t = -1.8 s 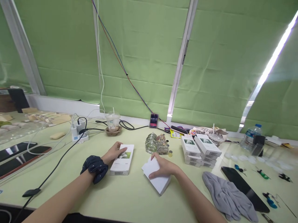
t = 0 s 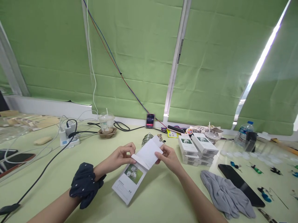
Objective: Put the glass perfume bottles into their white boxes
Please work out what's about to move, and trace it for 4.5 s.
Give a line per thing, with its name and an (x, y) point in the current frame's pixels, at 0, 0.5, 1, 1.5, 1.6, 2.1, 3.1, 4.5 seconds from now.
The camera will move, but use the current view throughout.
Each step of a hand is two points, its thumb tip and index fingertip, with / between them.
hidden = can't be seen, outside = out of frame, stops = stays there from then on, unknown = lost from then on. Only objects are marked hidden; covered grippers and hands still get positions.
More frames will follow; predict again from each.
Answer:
white box with green flower picture: (130, 181) (132, 181) (133, 179) (141, 168) (143, 168) (140, 165) (139, 165) (163, 149)
left hand: (137, 162)/(131, 162) (140, 159)/(137, 161) (141, 159)/(137, 161) (142, 157)/(142, 160) (143, 158)/(142, 162) (141, 159)/(141, 159) (141, 160)/(140, 159) (135, 152)/(137, 139)
right hand: (156, 153)/(160, 155) (155, 153)/(160, 155) (154, 155)/(152, 153) (154, 154)/(144, 154) (155, 153)/(145, 154) (151, 164)/(146, 159) (145, 163)/(143, 158) (171, 159)/(171, 152)

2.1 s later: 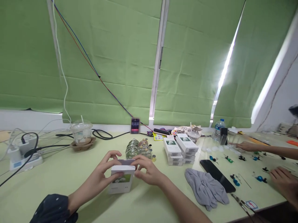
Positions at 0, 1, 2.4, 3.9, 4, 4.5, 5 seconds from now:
white box with green flower picture: (122, 178) (120, 179) (148, 156) (174, 143) (174, 142) (176, 144) (176, 144)
left hand: (122, 172)/(123, 171) (122, 172)/(121, 171) (116, 164)/(119, 149) (122, 190)/(128, 177) (122, 191)/(128, 178) (133, 167)/(124, 149) (134, 161)/(129, 139)
right hand: (133, 175)/(129, 170) (128, 175)/(126, 170) (155, 166)/(155, 158) (166, 152)/(164, 152) (169, 152)/(166, 152) (142, 165)/(149, 145) (141, 162)/(147, 142)

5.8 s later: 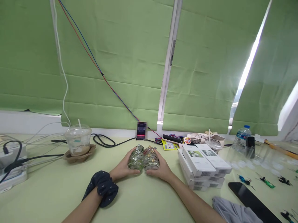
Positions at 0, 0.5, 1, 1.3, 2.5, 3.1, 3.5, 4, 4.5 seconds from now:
gold bottle cap: hidden hidden hidden hidden (164, 166) (165, 169) (154, 178) (152, 176) (141, 167)
left hand: (139, 171)/(137, 147) (138, 165)/(137, 146) (140, 161)/(144, 151) (141, 161)/(141, 154) (137, 170)/(133, 161) (151, 182)/(150, 181) (159, 186)/(157, 175) (156, 179)/(153, 172) (144, 166)/(144, 162)

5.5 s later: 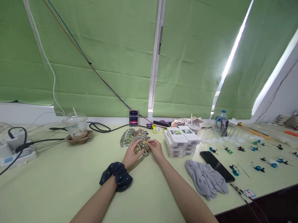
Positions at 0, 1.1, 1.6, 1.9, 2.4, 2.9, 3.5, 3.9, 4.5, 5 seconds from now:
left hand: (144, 149)/(143, 140) (145, 151)/(146, 140) (144, 151)/(146, 142) (144, 151)/(146, 143) (144, 150)/(146, 143) (144, 150)/(146, 143) (144, 152)/(140, 137) (138, 154)/(137, 137) (145, 153)/(140, 137) (145, 152)/(144, 138)
right hand: (147, 143)/(149, 142) (144, 144)/(147, 137) (144, 145)/(147, 138) (144, 146)/(147, 138) (144, 146)/(146, 139) (144, 146)/(146, 140) (144, 147)/(145, 139) (136, 151)/(136, 146) (145, 139)/(144, 138) (143, 144)/(144, 136)

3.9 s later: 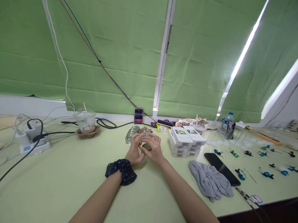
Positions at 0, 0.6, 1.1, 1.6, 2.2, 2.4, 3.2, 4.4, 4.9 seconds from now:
round glass perfume bottle: (146, 147) (147, 147) (147, 147) (147, 148) (144, 150) (144, 150) (145, 149) hidden (97, 140)
gold bottle cap: hidden hidden hidden (149, 141) (146, 142) (145, 142) (148, 143) hidden (96, 134)
grey cloth: (210, 180) (210, 180) (210, 180) (209, 177) (185, 186) stops
left hand: (143, 150)/(142, 134) (149, 150)/(145, 134) (149, 149)/(148, 136) (148, 149)/(150, 138) (145, 150)/(148, 138) (145, 150)/(147, 139) (146, 151)/(149, 140) unknown
right hand: (141, 147)/(141, 143) (150, 137)/(149, 135) (148, 141)/(149, 133) (192, 166)/(193, 162) (157, 143)/(158, 143) (155, 131)/(153, 134) (146, 144)/(145, 142) (153, 143)/(151, 140) (153, 145)/(150, 138)

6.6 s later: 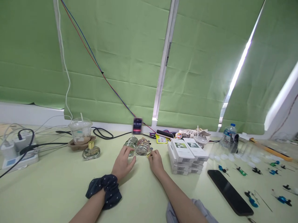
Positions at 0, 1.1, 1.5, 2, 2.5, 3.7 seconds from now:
round glass perfume bottle: (142, 151) (142, 151) (142, 151) (142, 151) (142, 151) (144, 161)
gold bottle cap: (149, 155) (142, 161) (141, 164) (140, 165) hidden hidden
left hand: (134, 156)/(135, 152) (143, 163)/(141, 162) (143, 168)/(140, 166) (138, 169)/(141, 163) (138, 160)/(140, 155) (144, 165)/(144, 159)
right hand: (151, 158)/(149, 157) (143, 161)/(142, 160) (142, 161)/(143, 160) (146, 158)/(146, 158) (147, 158)/(148, 158) (153, 150)/(154, 149)

